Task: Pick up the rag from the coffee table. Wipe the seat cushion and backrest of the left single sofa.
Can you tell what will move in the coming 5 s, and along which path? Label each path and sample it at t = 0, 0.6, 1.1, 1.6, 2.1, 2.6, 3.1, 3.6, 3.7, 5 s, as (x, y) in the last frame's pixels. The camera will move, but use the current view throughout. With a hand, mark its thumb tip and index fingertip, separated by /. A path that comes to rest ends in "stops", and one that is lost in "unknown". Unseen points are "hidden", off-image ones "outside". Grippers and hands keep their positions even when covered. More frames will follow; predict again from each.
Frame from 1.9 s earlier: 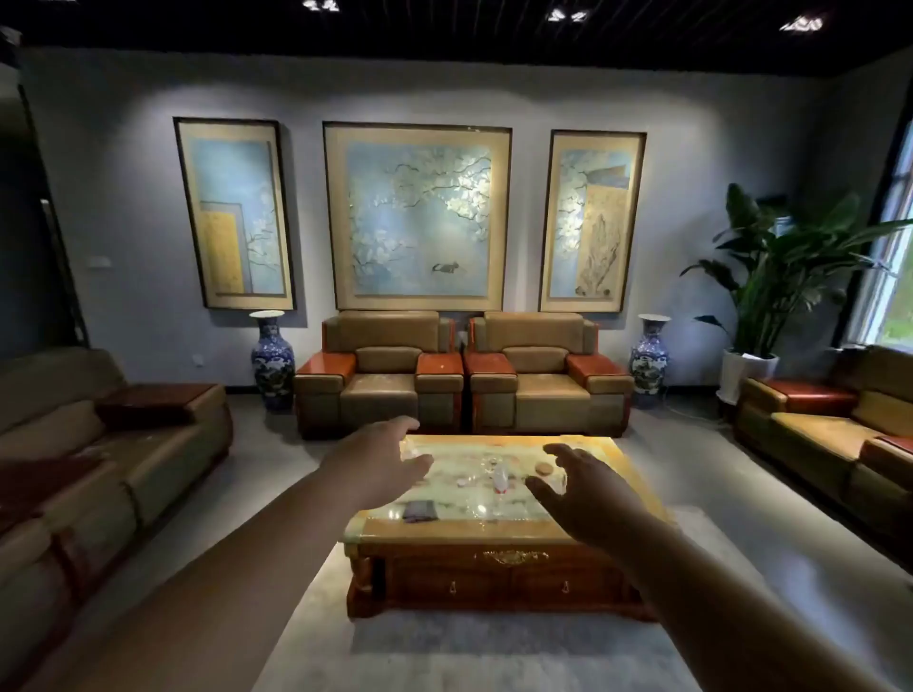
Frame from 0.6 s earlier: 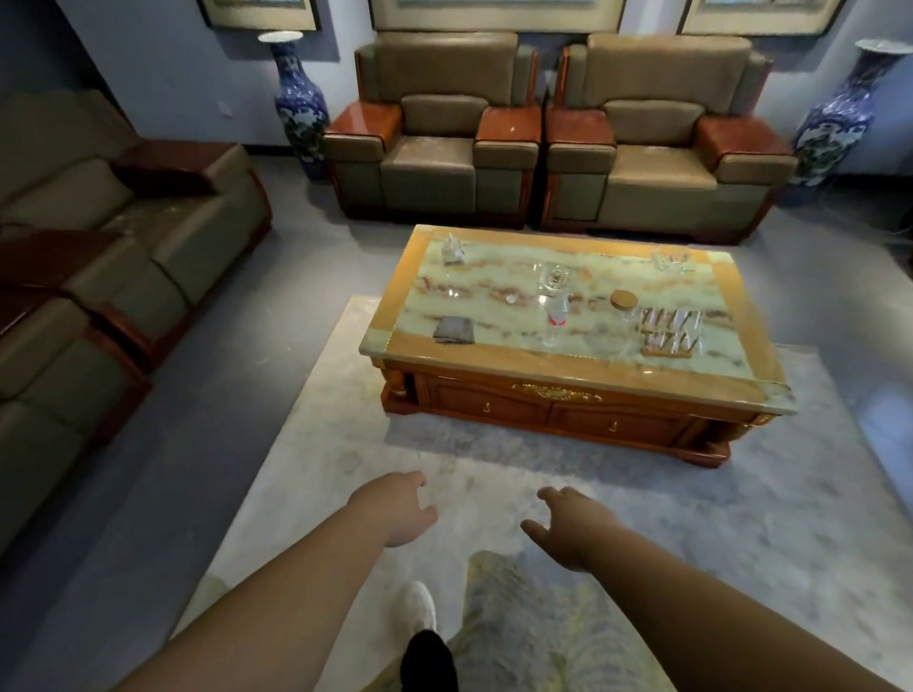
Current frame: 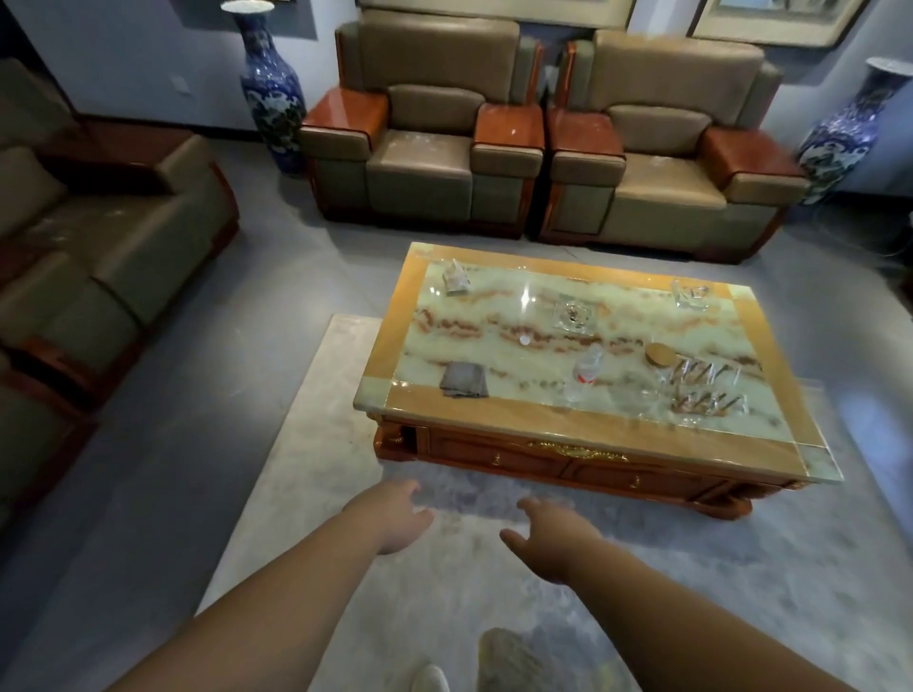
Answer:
gray cloth rag: (464, 380) (464, 380) (464, 380) (464, 380) (460, 379) (466, 327) (453, 284) (363, 316) (327, 340) outside
left hand: (436, 508)/(417, 478) (425, 391)/(409, 397) (422, 354)/(414, 356) (409, 360)/(402, 364) (422, 383)/(416, 385) (420, 342)/(414, 348) (399, 303)/(393, 310) (290, 373)/(286, 382) (251, 411)/(246, 421) outside
right hand: (502, 531)/(522, 495) (501, 410)/(513, 406) (490, 357)/(501, 359) (468, 358)/(475, 366) (469, 367)/(473, 370) (469, 319)/(471, 318) (451, 274)/(448, 275) (353, 308)/(350, 310) (316, 334)/(314, 336) outside

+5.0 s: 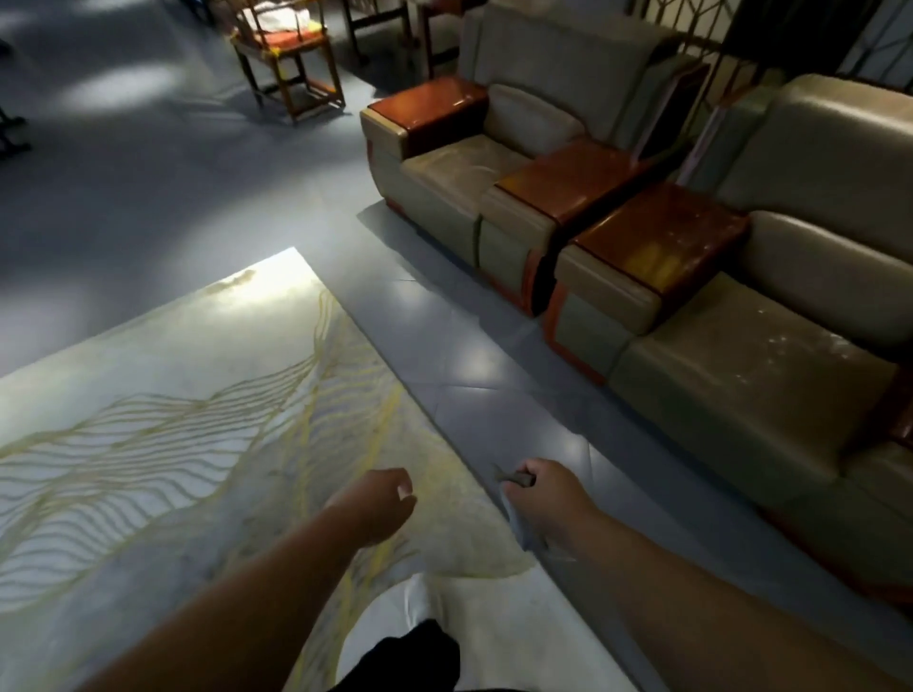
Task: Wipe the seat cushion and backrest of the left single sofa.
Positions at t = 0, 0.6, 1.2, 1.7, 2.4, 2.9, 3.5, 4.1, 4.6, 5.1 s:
gray cloth rag: (518, 508) (420, 324) (381, 232) (387, 170) (384, 118) (405, 120) (424, 125) (422, 158) (421, 166) (423, 166)
left hand: (412, 497)/(406, 496) (328, 324)/(323, 326) (315, 234)/(311, 240) (335, 173)/(331, 181) (330, 112)/(329, 117) (362, 105)/(362, 111) (395, 109)/(396, 114) (413, 124)/(423, 118) stops
right hand: (505, 486)/(524, 498) (406, 306)/(414, 311) (370, 212)/(379, 216) (376, 151)/(385, 159) (383, 106)/(385, 108) (407, 109)/(409, 113) (427, 117)/(427, 120) (408, 154)/(418, 157) (409, 163)/(419, 162) (407, 166)/(419, 162)

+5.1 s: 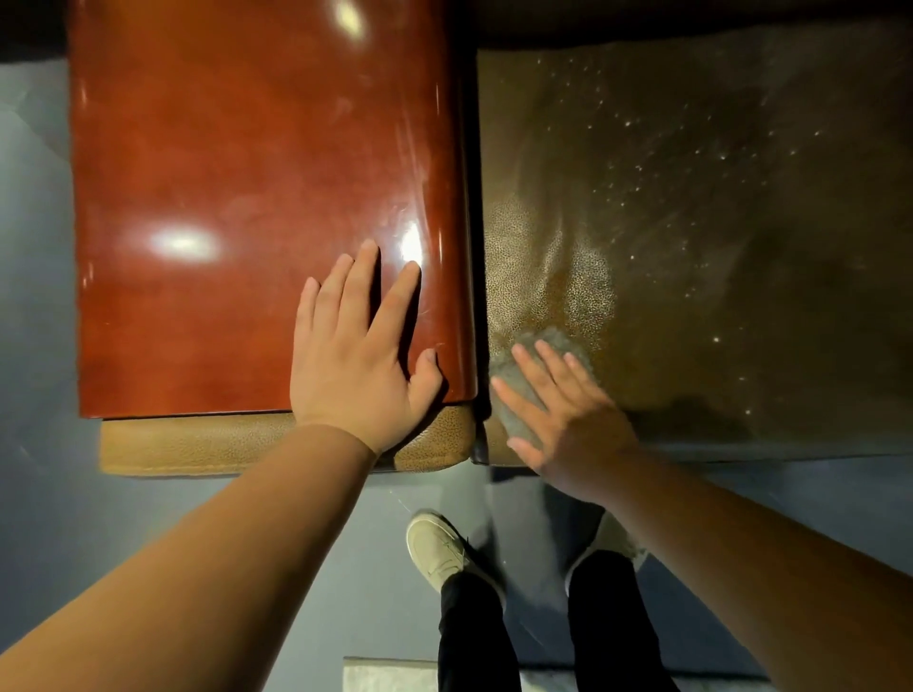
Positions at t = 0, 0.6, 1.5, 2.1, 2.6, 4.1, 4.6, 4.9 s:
gray cloth rag: (539, 380) (562, 270) (543, 205) (530, 261) (526, 271) (517, 162) (617, 82) (527, 113)
left hand: (423, 345)/(401, 264) (423, 347)/(401, 264) (433, 216)/(401, 142) (433, 221)/(400, 144) (434, 231)/(400, 152) (433, 38)/outside stops
right hand: (518, 442)/(506, 379) (529, 297)/(537, 244) (513, 237)/(514, 191) (501, 293)/(491, 252) (498, 331)/(490, 286) (494, 204)/(488, 174) (585, 98)/(613, 63) (507, 135)/(503, 89)

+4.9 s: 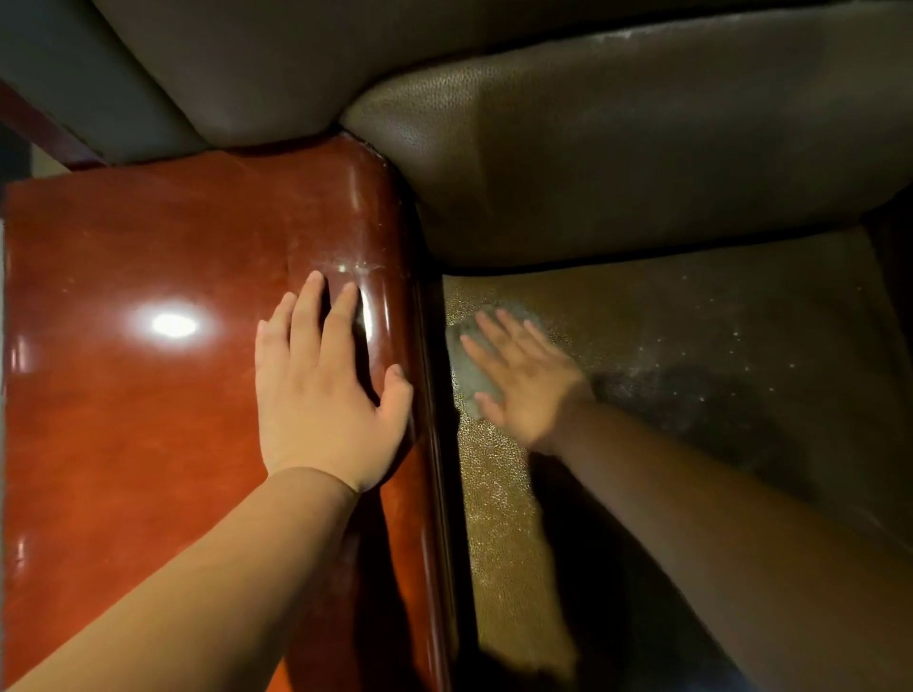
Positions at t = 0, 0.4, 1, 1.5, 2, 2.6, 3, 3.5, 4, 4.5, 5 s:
gray cloth rag: (499, 357) (506, 381) (601, 388) (657, 416) (704, 489) (632, 567) (725, 600) (801, 651) (774, 668) (768, 607) (791, 573)
left hand: (392, 362)/(340, 289) (391, 362)/(339, 287) (388, 360)/(336, 287) (390, 352)/(339, 285) (485, 550)/(473, 460) (495, 588)/(472, 553) (492, 576)/(457, 540) (682, 569)/(647, 492) (672, 570)/(636, 493) (677, 562)/(638, 489) (678, 496)/(649, 431)
right hand: (480, 387)/(473, 326) (494, 421)/(482, 355) (564, 429)/(588, 367) (629, 448)/(646, 392) (657, 510)/(693, 451) (581, 599)/(613, 529) (679, 628)/(710, 563) (742, 674)/(782, 606) outside/(759, 639) (735, 654)/(753, 582) (774, 623)/(777, 546)

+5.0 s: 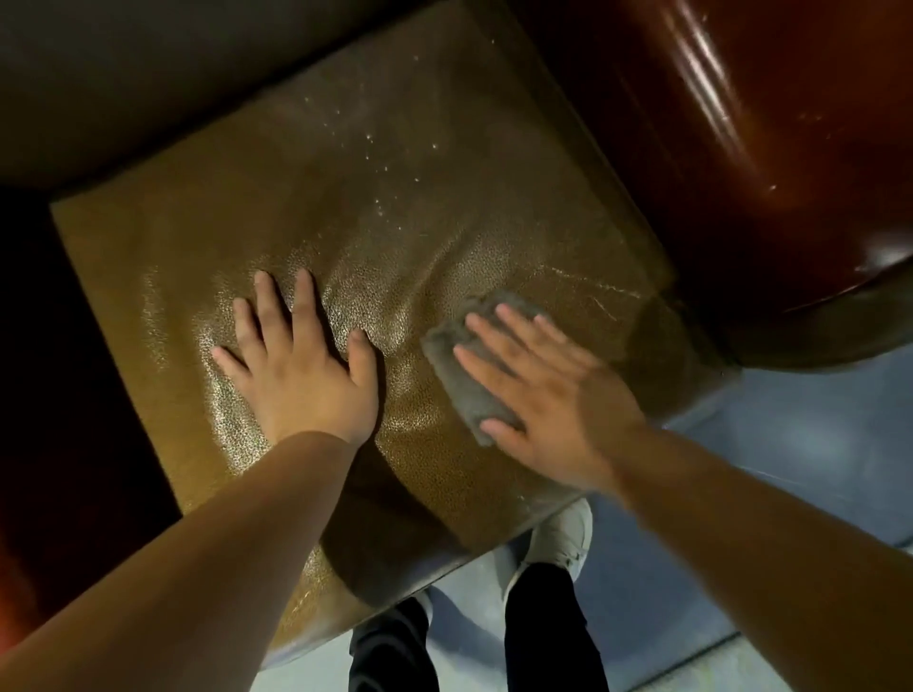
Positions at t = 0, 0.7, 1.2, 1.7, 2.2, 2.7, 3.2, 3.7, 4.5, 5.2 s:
gray cloth rag: (489, 360) (512, 220) (423, 237) (403, 234) (391, 221) (391, 161) (415, 94) (457, 43) (302, 111) (337, 71)
left hand: (349, 331)/(296, 276) (354, 335)/(298, 282) (335, 312)/(283, 268) (317, 257)/(261, 215) (295, 213)/(235, 180) (301, 209)/(248, 170) (301, 210)/(250, 173) (204, 168)/(159, 157) (222, 191)/(168, 162) (225, 196)/(173, 169)
right hand: (486, 416)/(469, 339) (467, 255)/(495, 191) (390, 274)/(393, 203) (387, 291)/(372, 224) (390, 269)/(360, 210) (387, 193)/(367, 143) (400, 123)/(398, 73) (427, 74)/(446, 24) (292, 136)/(287, 97) (304, 92)/(328, 46)

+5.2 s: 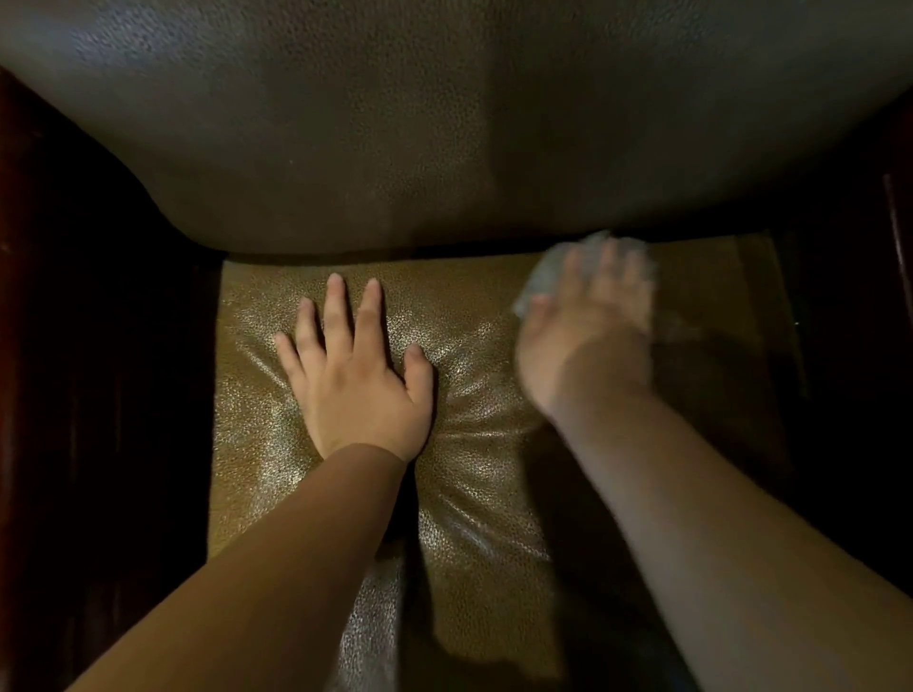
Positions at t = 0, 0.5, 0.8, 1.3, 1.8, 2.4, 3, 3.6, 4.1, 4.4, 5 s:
gray cloth rag: (588, 278) (683, 278) (737, 281) (718, 269) (727, 262) (746, 362) (646, 377) (488, 317) (285, 303) (354, 408) (320, 651)
left hand: (407, 343)/(366, 287) (410, 346)/(366, 285) (411, 342)/(368, 284) (580, 341)/(557, 272) (579, 343)/(555, 274) (580, 343)/(556, 274) (494, 451)/(475, 373) (328, 532)/(285, 463) (287, 566)/(233, 498) (285, 572)/(218, 499) outside/(195, 677)
right hand: (546, 290)/(584, 240) (649, 291)/(677, 245) (706, 310)/(744, 265) (686, 285)/(731, 238) (697, 273)/(751, 232) (712, 388)/(768, 332) (633, 406)/(635, 338) (434, 359)/(470, 301) (252, 341)/(270, 272) (349, 467)/(339, 394) (315, 635)/(322, 595)

